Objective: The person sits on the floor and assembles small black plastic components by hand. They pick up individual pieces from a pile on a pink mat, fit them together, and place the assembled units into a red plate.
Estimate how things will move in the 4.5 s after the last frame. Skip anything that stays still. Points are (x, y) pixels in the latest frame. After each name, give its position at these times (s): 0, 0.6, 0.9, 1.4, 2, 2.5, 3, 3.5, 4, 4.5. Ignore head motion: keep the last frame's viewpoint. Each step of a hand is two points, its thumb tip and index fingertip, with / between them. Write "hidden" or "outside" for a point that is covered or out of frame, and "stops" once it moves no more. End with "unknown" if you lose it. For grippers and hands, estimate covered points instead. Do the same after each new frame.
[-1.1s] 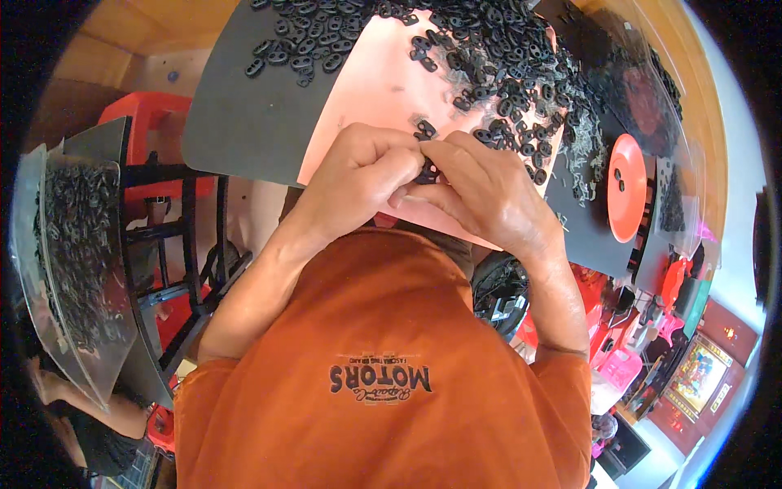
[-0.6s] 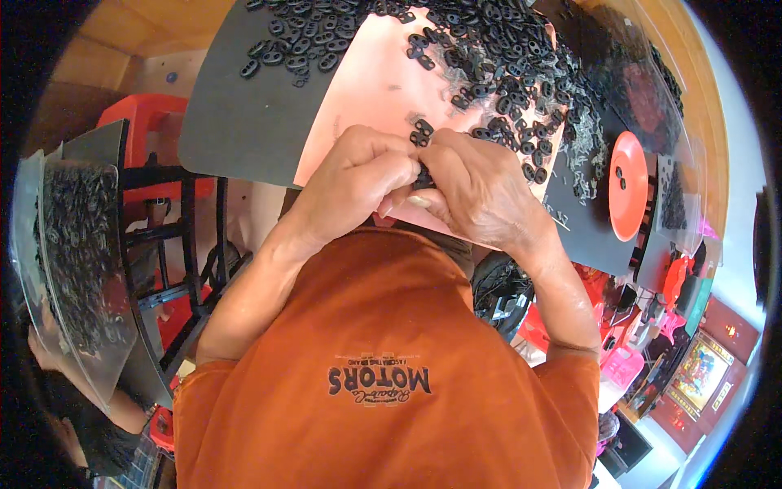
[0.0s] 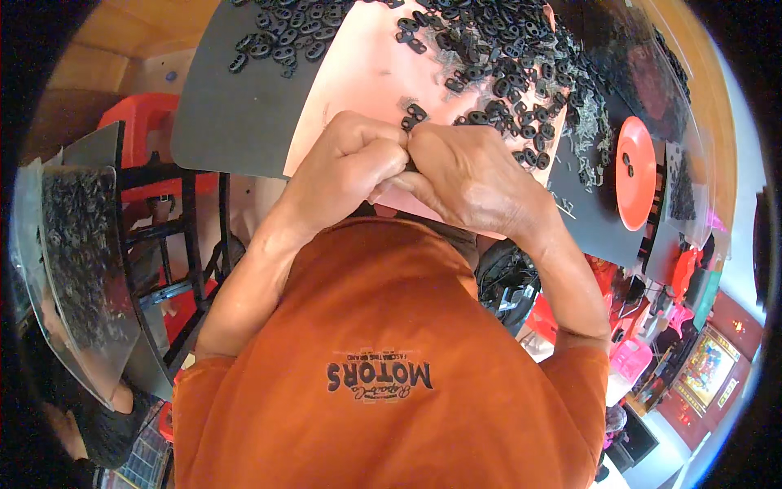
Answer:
black oval plastic cord lock: (409, 164) (416, 171) (411, 172) (638, 164) (630, 167) stops
small black plastic insert: (455, 84) (455, 84) (455, 84) (455, 84) (455, 84) (455, 84) (414, 67) (411, 85) (406, 107) (386, 137)
left hand: (397, 154)/(369, 182) (400, 156)/(389, 190) (391, 161)/(383, 188) (414, 166)/(382, 194) (417, 172)/(387, 189) (423, 179)/(387, 191) (423, 177)/(388, 190) (410, 135)/(407, 152) (396, 137)/(398, 145) (380, 143)/(376, 152)
right hand: (389, 194)/(426, 164) (420, 190)/(425, 156) (406, 204)/(434, 174) (647, 162)/(637, 160) (513, 83)/(509, 65) (457, 81)/(460, 65) (427, 71)/(434, 64) (432, 85)/(442, 93) (416, 121)/(425, 115) (402, 136)/(403, 122)

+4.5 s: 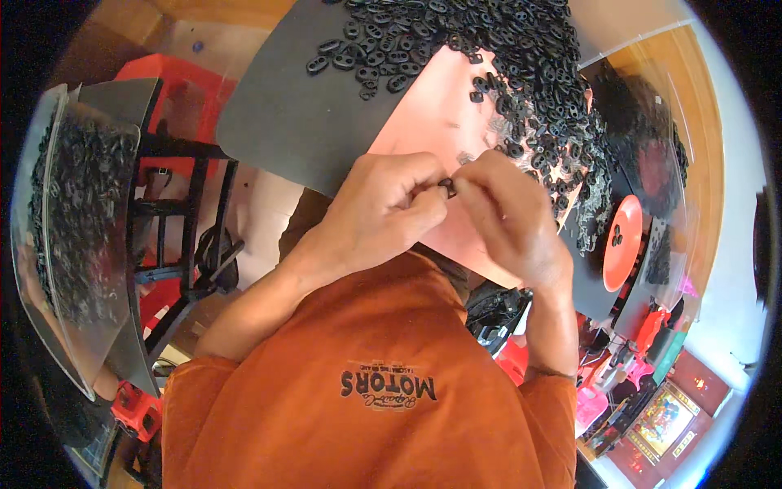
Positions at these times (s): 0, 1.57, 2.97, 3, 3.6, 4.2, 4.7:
small black plastic insert: (447, 187) (457, 204) (378, 113) (372, 124) (376, 183) (381, 173) (411, 186)
left hand: (441, 191)/(433, 197) (444, 193)/(438, 199) (374, 99)/(399, 135) (363, 111)/(387, 144) (387, 178)/(388, 193) (401, 172)/(404, 182) (414, 185)/(410, 198)
right hand: (463, 191)/(466, 178) (503, 110)/(503, 93) (469, 138)/(468, 124) (459, 148)/(464, 127) (423, 151)/(431, 143) (454, 165)/(475, 143) (491, 159)/(492, 136)

